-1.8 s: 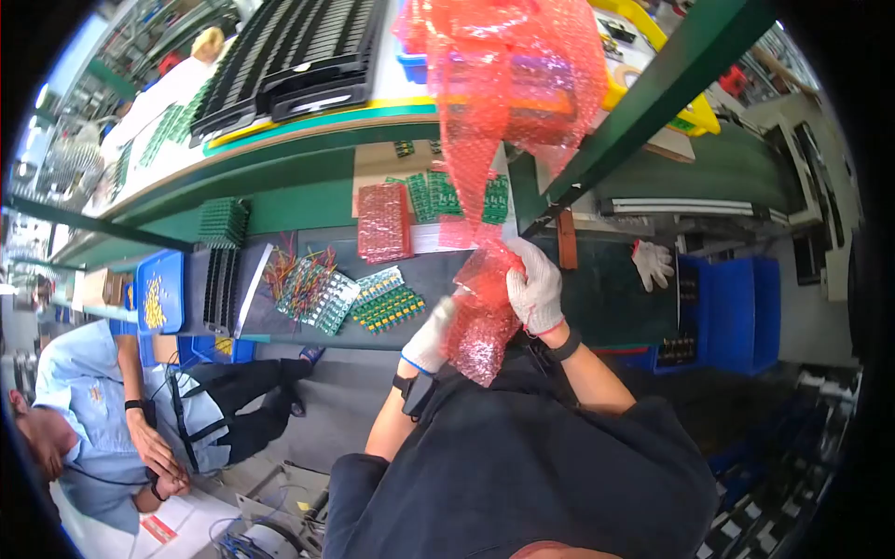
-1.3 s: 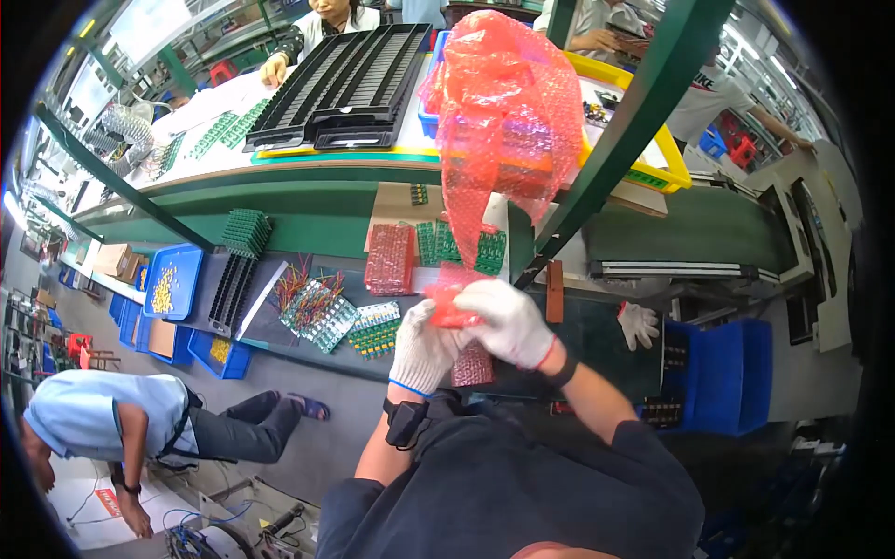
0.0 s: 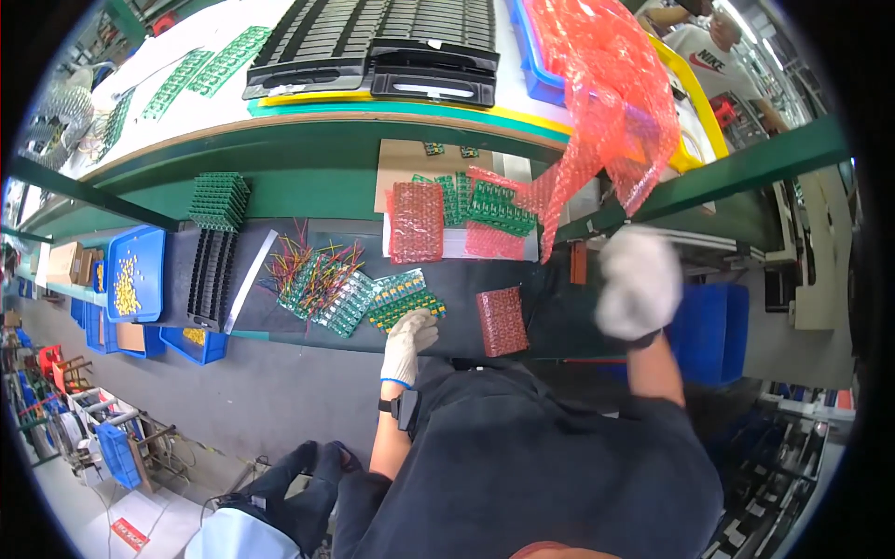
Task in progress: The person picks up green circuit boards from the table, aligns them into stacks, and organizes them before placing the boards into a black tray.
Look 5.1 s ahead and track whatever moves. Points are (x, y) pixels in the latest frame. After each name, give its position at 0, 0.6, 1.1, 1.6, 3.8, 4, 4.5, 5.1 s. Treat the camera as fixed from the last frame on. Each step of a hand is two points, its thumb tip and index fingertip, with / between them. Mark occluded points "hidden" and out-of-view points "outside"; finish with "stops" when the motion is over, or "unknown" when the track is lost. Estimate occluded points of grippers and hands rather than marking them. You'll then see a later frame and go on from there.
pink bubble-wrapped pack of boards: (502, 321) (502, 321) (502, 321) (503, 320) hidden hidden hidden (435, 160)
green circuit board panel: (501, 210) (492, 201) (490, 203) (493, 207) (523, 322) (519, 326) (511, 302) (481, 286)
left hand: (415, 319)/(427, 314) (441, 323)/(449, 319) (424, 351)/(433, 346) (500, 323)/(476, 326) (377, 147)/(374, 148) (377, 147)/(374, 149) (370, 144)/(366, 145) (497, 291)/(494, 287)
right hand: (621, 270)/(608, 260) (500, 219)/(499, 181) (505, 216)/(499, 179) (505, 230)/(503, 193) (506, 346)/(544, 310) (505, 350)/(540, 314) (501, 327)/(539, 286) (496, 314)/(519, 262)

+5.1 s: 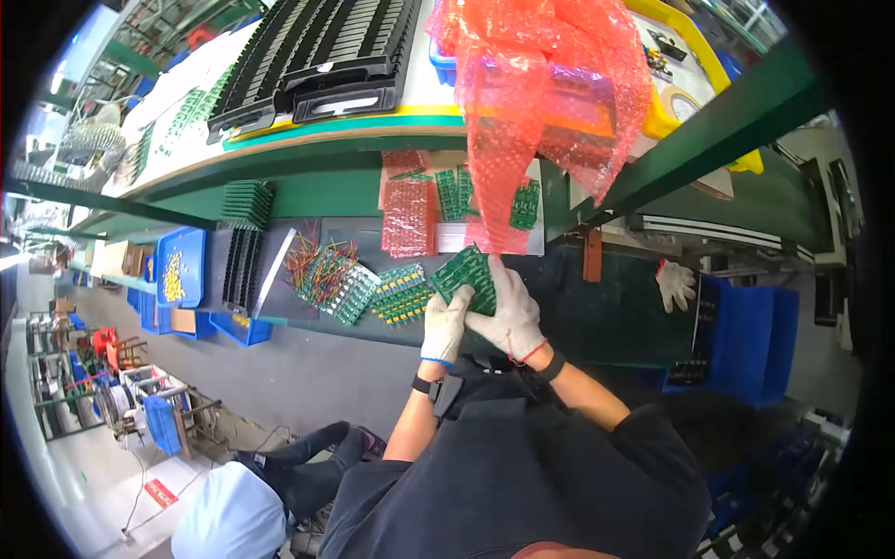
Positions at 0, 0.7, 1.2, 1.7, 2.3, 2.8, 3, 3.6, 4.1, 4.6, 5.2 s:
green circuit board panel: (466, 281) (509, 318) (501, 324) (518, 295) (524, 293) (524, 302) (523, 304) (525, 305) (524, 306) (527, 302) (520, 295)
left hand: (470, 287)/(472, 282) (495, 294)/(502, 296) (476, 303)/(497, 300) (510, 301)/(514, 286) (513, 273)/(516, 279) (512, 281)/(514, 283) (508, 282)/(513, 283) (510, 285)/(516, 283) (510, 286)/(516, 286) (511, 285)/(515, 280) (513, 277)/(513, 275)
right hand: (470, 310)/(497, 256) (519, 298)/(508, 296) (534, 321)/(523, 315) (536, 280)/(522, 279) (546, 273)/(531, 275) (549, 278)/(532, 285) (547, 279)/(530, 286) (547, 282)/(529, 279) (547, 283)/(529, 280) (550, 280)/(531, 276) (537, 276)/(530, 277)

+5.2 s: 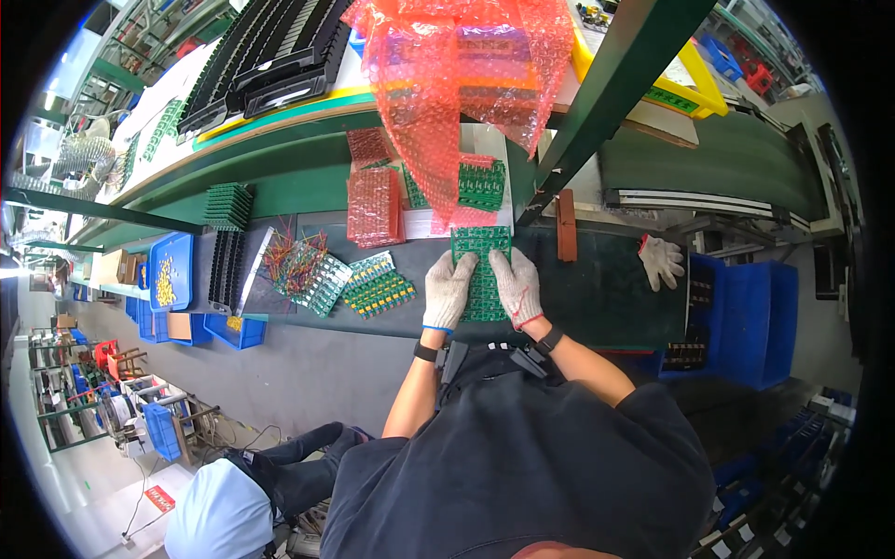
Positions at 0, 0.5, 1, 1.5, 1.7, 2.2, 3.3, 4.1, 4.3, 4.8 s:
green circuit board panel: (481, 274) (476, 279) (474, 283) (472, 280) (473, 283) (476, 288) (473, 280) (474, 292) (471, 296) (480, 342)
left hand: (471, 256)/(473, 255) (466, 261)/(467, 265) (459, 264)/(469, 266) (459, 263)/(468, 263) (453, 259)/(470, 261) (466, 263)/(472, 268) (439, 260)/(447, 261) (455, 277)/(458, 265) (457, 278)/(468, 269) (486, 315)/(488, 300)
right hand: (495, 253)/(491, 256) (487, 258)/(487, 265) (485, 258)/(477, 266) (487, 254)/(478, 259) (494, 247)/(480, 251) (494, 255)/(479, 260) (499, 251)/(495, 248) (481, 263)/(477, 259) (478, 282)/(471, 276) (479, 328)/(471, 327)

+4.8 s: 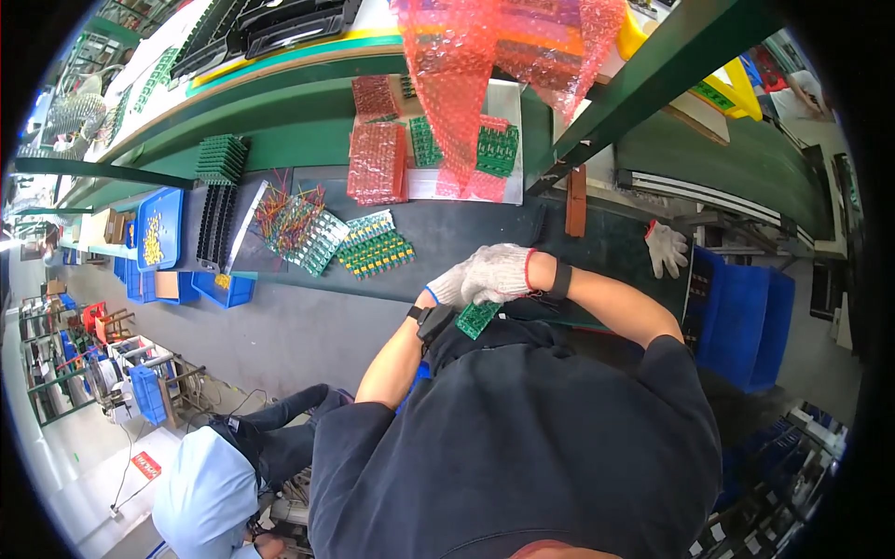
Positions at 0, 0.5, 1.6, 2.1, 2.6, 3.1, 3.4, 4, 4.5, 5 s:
green circuit board panel: (480, 313) (472, 322) (469, 224) (450, 184) (449, 183) (448, 183) (449, 188) (463, 187) stops
green circuit board panel: (491, 148) (491, 148) (491, 148) (491, 148) (491, 148) (491, 148) (491, 148) (483, 162) (487, 166) (461, 223)
left hand: (487, 285)/(490, 269) (483, 255)/(500, 270) (456, 209)/(465, 212) (448, 189)/(455, 201) (454, 188)/(460, 199) (460, 196)/(467, 204) (448, 190)/(445, 192) (462, 154)/(445, 149) (444, 166)/(437, 161) (423, 235)/(436, 235)
right hand: (483, 299)/(475, 297) (479, 317)/(472, 310) (476, 240)/(476, 231) (481, 200)/(478, 194) (507, 186)/(508, 185) (503, 160)/(493, 158) (516, 158)/(510, 162) (508, 158)/(512, 156) (512, 165)/(514, 159) (492, 210)/(487, 199)

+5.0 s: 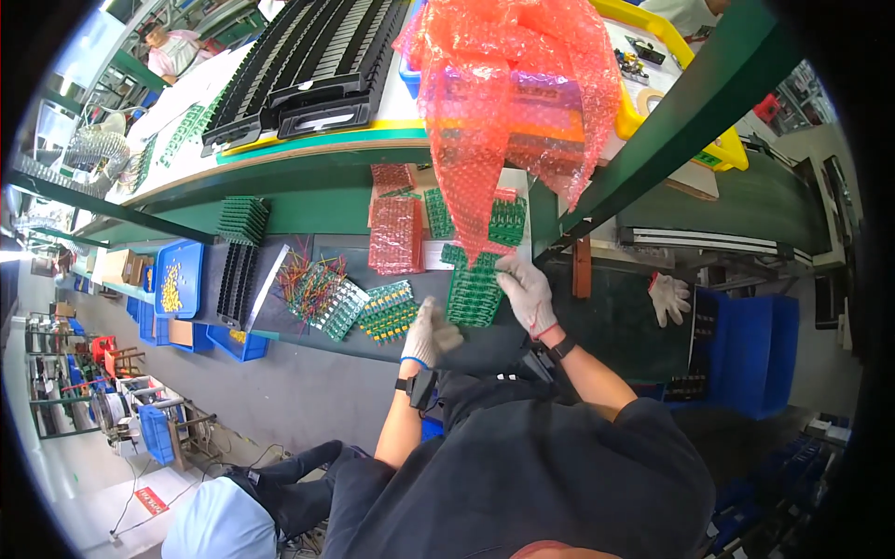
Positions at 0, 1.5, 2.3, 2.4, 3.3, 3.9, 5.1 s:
green circuit board panel: (474, 291) (491, 312) stops
left hand: (440, 305)/(451, 304) (473, 296)/(477, 292) (475, 299)/(478, 294) (476, 299)/(479, 293) (470, 318)/(476, 289) (477, 292)/(480, 277) (469, 293)/(472, 281)

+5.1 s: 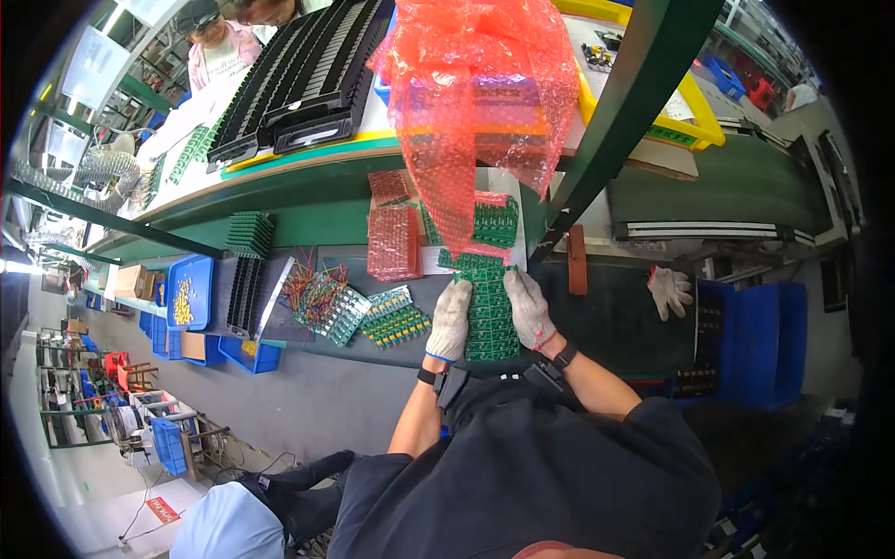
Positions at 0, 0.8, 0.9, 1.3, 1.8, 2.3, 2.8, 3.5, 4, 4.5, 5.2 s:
green circuit board panel: (489, 316) (490, 317) (489, 317) (482, 328) (473, 315) (464, 313) (439, 318) (441, 329) (456, 289) (473, 267) (470, 266)
narrow green circuit board strip: hidden hidden hidden hidden hidden hidden (491, 279) (465, 268) (469, 264) hidden hidden
left hand: (461, 292)/(464, 281) (461, 289)/(464, 276) (463, 284)/(475, 275) (467, 310)/(472, 305) (457, 304)/(455, 301) (447, 301)/(450, 297) (425, 311)/(427, 306) (433, 323)/(433, 311) (439, 280)/(445, 280) (463, 270)/(466, 275) (463, 267)/(467, 278)
right hand: (508, 274)/(498, 267) (508, 269)/(495, 266) (507, 269)/(490, 268) (490, 303)/(483, 299) (483, 303)/(483, 295) (474, 295)/(473, 292) (502, 274)/(494, 277) (466, 278)/(462, 274) (487, 279)/(479, 283) (500, 269)/(499, 272) (498, 273)/(501, 282)

